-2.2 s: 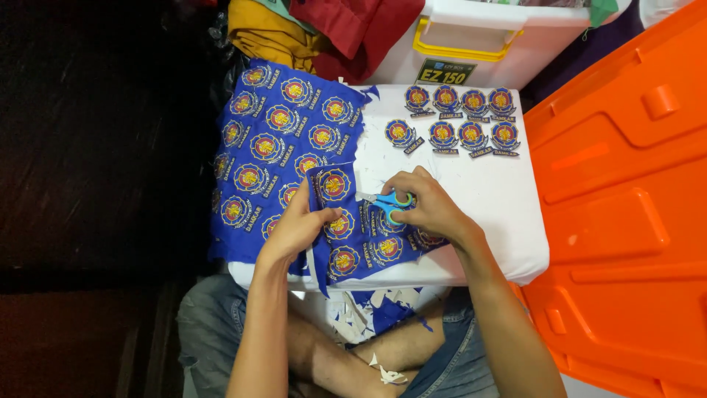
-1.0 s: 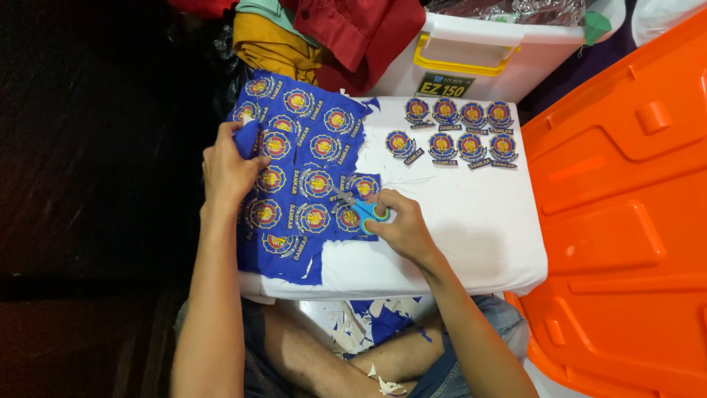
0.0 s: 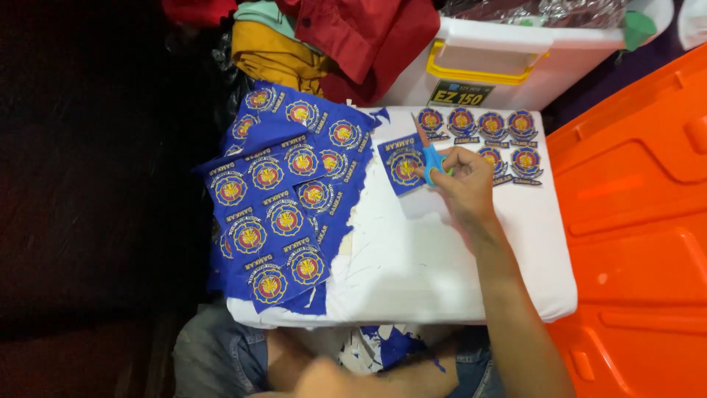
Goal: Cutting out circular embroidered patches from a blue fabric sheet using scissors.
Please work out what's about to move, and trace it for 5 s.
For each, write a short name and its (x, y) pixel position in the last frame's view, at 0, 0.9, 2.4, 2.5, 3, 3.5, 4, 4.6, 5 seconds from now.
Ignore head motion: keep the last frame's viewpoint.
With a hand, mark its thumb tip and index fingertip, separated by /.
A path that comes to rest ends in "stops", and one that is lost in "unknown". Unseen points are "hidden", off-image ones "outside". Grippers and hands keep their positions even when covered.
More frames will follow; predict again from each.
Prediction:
blue-handled scissors: (430, 156) (428, 108) (402, 152) (402, 152) (402, 151) (401, 151) (399, 149) stops
single square blue embroidered patch: (404, 165) (393, 109) (364, 125) stops
left hand: (393, 307)/(401, 358) (404, 117)/(398, 111) (376, 105)/(377, 111) (377, 107)/(374, 114) (376, 108)/(374, 116) (372, 105)/(369, 116) (373, 104)/(356, 126) (377, 112)/(376, 105) (375, 110)/(373, 105)
right hand: (426, 175)/(441, 177) (406, 126)/(429, 133) (387, 178)/(396, 176) (387, 179)/(396, 178) (388, 178)/(404, 181) (392, 180)/(401, 183) (387, 174)/(406, 181) (385, 170)/(403, 180) (383, 169)/(403, 180)

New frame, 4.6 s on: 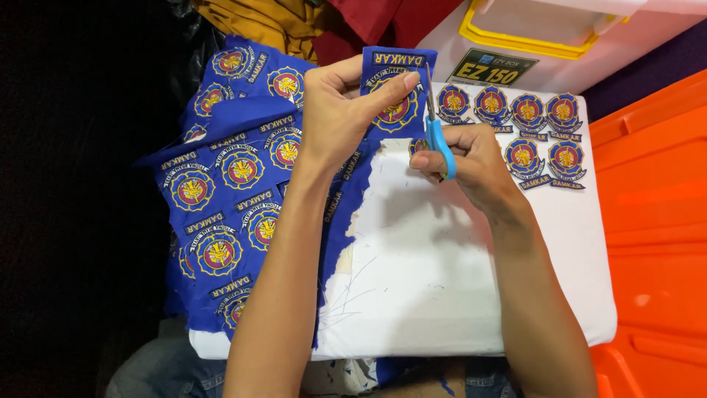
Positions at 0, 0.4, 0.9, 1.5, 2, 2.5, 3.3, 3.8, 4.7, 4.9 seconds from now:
blue-handled scissors: (433, 127) (431, 126) (430, 128) (431, 130) (436, 138) (436, 140) (438, 139) (437, 137) (450, 165) (454, 164)
single square blue embroidered patch: (397, 94) (393, 93) (393, 97) (392, 102) (396, 113) (393, 110) (395, 113) (395, 110) (405, 114) (412, 107)
left hand: (414, 79)/(412, 69) (412, 76)/(407, 68) (414, 83)/(406, 72) (410, 79)/(405, 72) (414, 86)/(394, 96) (411, 84)/(390, 92) (411, 83)/(389, 93) (410, 74)/(399, 88) (414, 75)/(411, 86) (419, 77)/(411, 81)
right hand: (413, 161)/(435, 175) (411, 160)/(436, 176) (412, 164)/(431, 175) (409, 164)/(427, 174) (416, 172)/(436, 176) (415, 174)/(430, 178) (407, 169)/(432, 178) (404, 165)/(438, 177) (407, 162)/(419, 166) (411, 158)/(432, 167)

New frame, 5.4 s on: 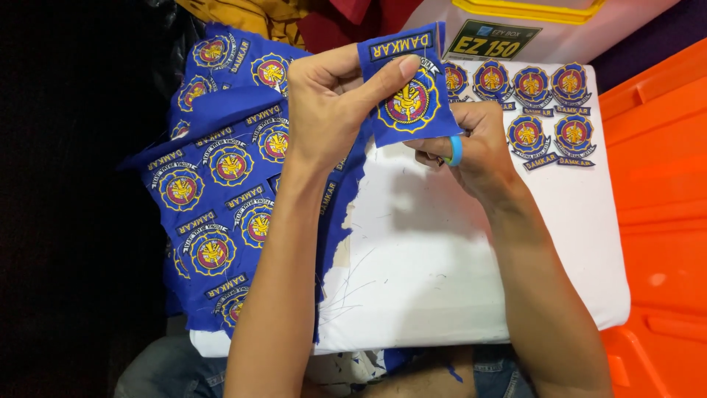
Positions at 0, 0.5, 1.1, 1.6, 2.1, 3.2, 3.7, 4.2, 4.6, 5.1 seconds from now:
blue-handled scissors: (455, 146) (448, 124) (445, 147) (446, 149) (441, 149) (437, 150) (435, 154) (434, 155) (437, 160) (431, 111)
single square blue embroidered patch: (408, 87) (402, 89) (396, 92) (397, 93) (401, 93) (397, 93) (402, 99) (401, 101) (400, 105) (386, 109)
left hand: (414, 65)/(414, 58) (411, 66)/(408, 58) (405, 53)/(400, 61) (407, 54)/(402, 59) (408, 53)/(405, 52) (407, 51)/(402, 49) (407, 54)/(403, 52) (408, 56)/(406, 54) (413, 62)/(406, 60) (403, 63)/(394, 61)
right hand: (411, 141)/(429, 146) (405, 140)/(412, 141) (400, 143)/(413, 146) (400, 144)/(409, 144) (406, 143)/(426, 150) (407, 143)/(427, 152) (415, 145)/(429, 152) (417, 146)/(422, 152) (411, 131)/(405, 135) (417, 148)/(417, 147)

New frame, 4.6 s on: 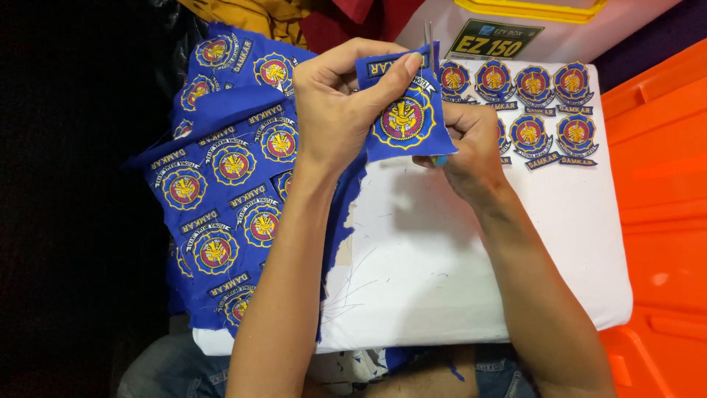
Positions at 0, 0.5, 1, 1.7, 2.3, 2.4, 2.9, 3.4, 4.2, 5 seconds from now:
blue-handled scissors: (440, 159) (434, 111) (439, 162) (429, 103) (401, 99) (418, 138) (377, 88) (386, 82) (413, 103) (393, 147)
single square blue embroidered patch: (403, 105) (389, 109) (331, 83) (350, 106) (303, 85) (304, 84) (311, 86) (297, 81) (298, 81) (302, 87)
large blue fabric sheet with patches: (267, 85) (267, 85) (267, 85) (267, 85) (267, 85) (267, 85) (267, 85) (267, 85) (267, 85) (301, 173)
left hand: (416, 62)/(410, 59) (406, 63)/(397, 61) (347, 42)/(338, 48) (383, 81)/(362, 63) (322, 55)/(311, 40) (324, 53)/(311, 37) (322, 50)/(308, 33) (302, 43)/(286, 24) (301, 46)/(286, 26) (307, 55)/(296, 35)
right hand: (414, 130)/(407, 134) (420, 147)/(419, 147) (432, 210)/(472, 193) (426, 122)/(452, 122) (412, 115)/(419, 102) (411, 152)/(424, 144) (410, 99)/(396, 76) (410, 92)/(405, 77) (401, 131)/(412, 106) (396, 158)/(414, 147)

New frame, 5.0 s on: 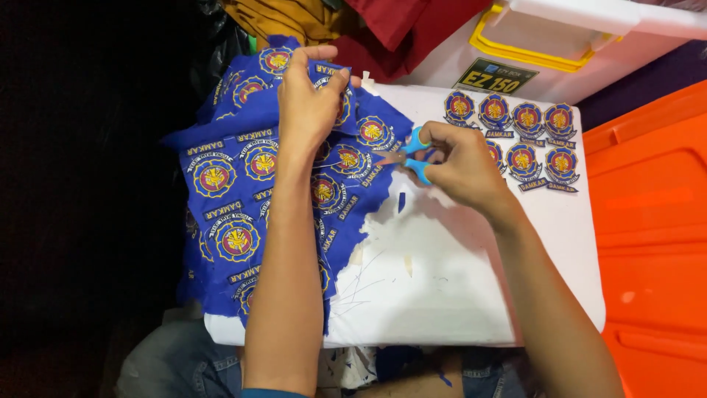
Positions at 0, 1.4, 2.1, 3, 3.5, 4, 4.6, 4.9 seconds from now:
blue-handled scissors: (408, 158) (446, 250) (463, 157) (459, 148) (451, 137) (448, 141) (452, 139) (453, 137)
single square blue embroidered patch: (333, 97) (369, 104) (387, 118) (390, 86) (393, 64) (412, 69) (419, 74) (420, 73)
large blue fabric sheet with patches: (331, 171) (318, 95) stops
left hand: (341, 69)/(334, 51) (388, 77)/(379, 57) (402, 90)/(401, 81) (421, 108)/(411, 67) (427, 77)/(413, 80) (445, 86)/(430, 77) (452, 92)/(438, 80) (452, 93)/(438, 79)
right hand: (409, 168)/(427, 160) (441, 265)/(435, 258) (435, 191)/(457, 184) (430, 176)/(441, 177) (418, 164)/(463, 171) (420, 168)/(433, 165) (425, 166)/(440, 167) (426, 164)/(443, 168)

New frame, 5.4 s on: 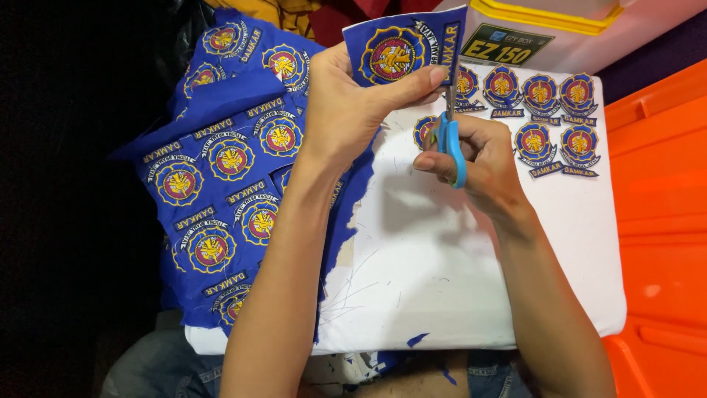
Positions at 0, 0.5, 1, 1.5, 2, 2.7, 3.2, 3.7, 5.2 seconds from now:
blue-handled scissors: (450, 125) (448, 124) (447, 129) (444, 129) (445, 131) (442, 132) (439, 133) stops
single square blue embroidered patch: (403, 50) (399, 49) (399, 53) (394, 51) (390, 62) (385, 61) (383, 64) (380, 69) (377, 72)
left hand: (443, 74)/(426, 60) (440, 71)/(424, 60) (439, 76)/(424, 59) (437, 76)/(420, 67) (440, 89)/(419, 61) (434, 93)/(411, 55) (431, 95)/(407, 54) (427, 86)/(403, 54) (423, 91)/(405, 50)
right hand: (417, 159)/(437, 160) (414, 157)/(443, 163) (417, 163)/(433, 163) (412, 162)/(433, 165) (418, 165)/(436, 171) (416, 170)/(434, 172) (414, 173)/(426, 167) (411, 174)/(428, 172) (408, 172)/(423, 173)

